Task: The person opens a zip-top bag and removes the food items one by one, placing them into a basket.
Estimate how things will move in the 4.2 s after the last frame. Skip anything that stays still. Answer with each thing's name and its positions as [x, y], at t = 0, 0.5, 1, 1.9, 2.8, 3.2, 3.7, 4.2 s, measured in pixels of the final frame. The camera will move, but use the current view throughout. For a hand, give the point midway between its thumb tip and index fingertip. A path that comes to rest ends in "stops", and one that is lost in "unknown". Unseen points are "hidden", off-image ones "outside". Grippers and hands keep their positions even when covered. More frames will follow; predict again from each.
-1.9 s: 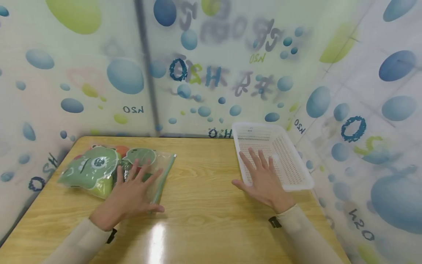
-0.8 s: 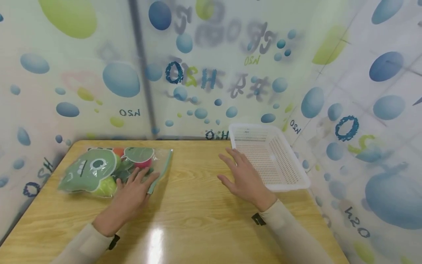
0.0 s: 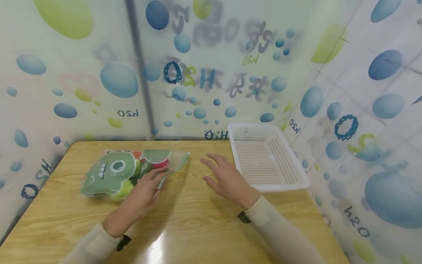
green printed zip-top bag: [133, 172] [152, 173] [158, 171] [175, 159] [168, 156] [166, 155] [161, 157] [161, 158]
red apple: [160, 162] [177, 163] [187, 165] [198, 167] hidden hidden hidden hidden
green pear: [123, 188] hidden hidden hidden hidden hidden [163, 155] [164, 156]
left hand: [166, 177] [179, 176] [187, 180] [184, 171] [176, 169] [182, 170] [196, 170] [194, 171]
right hand: [198, 168] [192, 170] [202, 170] [207, 171] [200, 178] [198, 172] [198, 164] [197, 166]

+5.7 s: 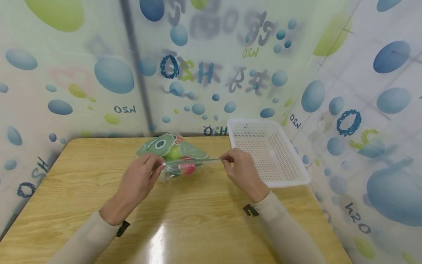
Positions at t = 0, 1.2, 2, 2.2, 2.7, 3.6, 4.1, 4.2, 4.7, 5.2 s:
red apple: [187, 168] [190, 171] [189, 171] [187, 170] [187, 170] [189, 174] stops
left hand: [160, 167] [168, 171] [181, 169] [182, 165] [176, 161] stops
right hand: [218, 160] [221, 159] [220, 161] [214, 159] [188, 175] [184, 176] stops

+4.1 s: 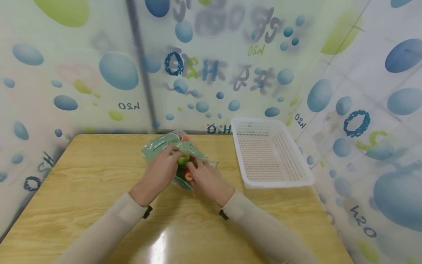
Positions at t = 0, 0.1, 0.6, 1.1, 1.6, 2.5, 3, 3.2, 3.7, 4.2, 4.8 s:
red apple: [191, 173] [191, 173] [192, 174] [192, 171] [196, 167] [235, 140] [252, 139] [255, 140] [263, 141] [265, 145] [266, 147]
left hand: [177, 159] [178, 159] [177, 157] [176, 157] [175, 157] [171, 156] [168, 158] [168, 158] [169, 160] [170, 160] [173, 161]
right hand: [184, 173] [184, 174] [185, 175] [185, 173] [189, 168] [228, 141] [245, 138] [249, 139] [257, 141] [259, 145] [258, 141]

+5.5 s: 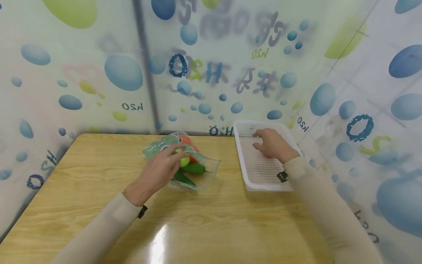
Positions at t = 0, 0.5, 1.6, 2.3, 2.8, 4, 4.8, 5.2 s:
dark green cucumber: [185, 180] [185, 180] [185, 180] [180, 178] [180, 177] [188, 173] [197, 169] [207, 159]
right hand: [250, 140] [229, 145] [183, 176] [183, 185] [184, 183] [200, 174] [213, 174] [220, 168]

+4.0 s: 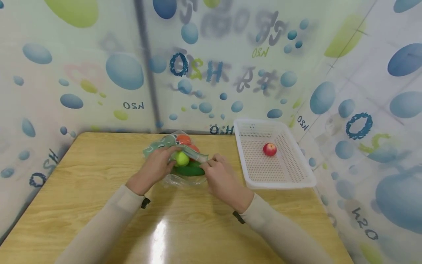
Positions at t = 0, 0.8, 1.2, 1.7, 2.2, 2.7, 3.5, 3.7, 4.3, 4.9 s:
dark green cucumber: [190, 171] [199, 167] [209, 157] [238, 141] [253, 138] [258, 145] [253, 150] [261, 153] stops
right hand: [201, 172] [214, 172] [220, 167] [245, 153] [257, 150] [260, 153] [253, 151] [244, 146] [209, 154] [186, 165]

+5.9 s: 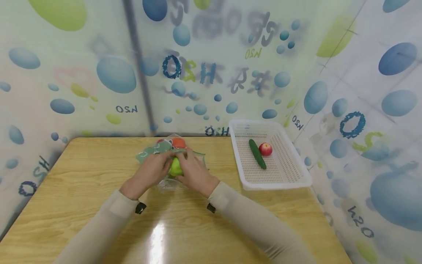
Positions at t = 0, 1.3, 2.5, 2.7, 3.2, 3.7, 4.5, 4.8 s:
green pear: [176, 167] [177, 167] [182, 168] [184, 167] [192, 158] [211, 146] [245, 138] [247, 147]
left hand: [170, 158] [169, 157] [167, 160] [167, 161] [165, 160] [163, 160] [166, 165] [165, 166]
right hand: [172, 166] [175, 165] [181, 167] [183, 166] [191, 158] [209, 146] [245, 137] [245, 146]

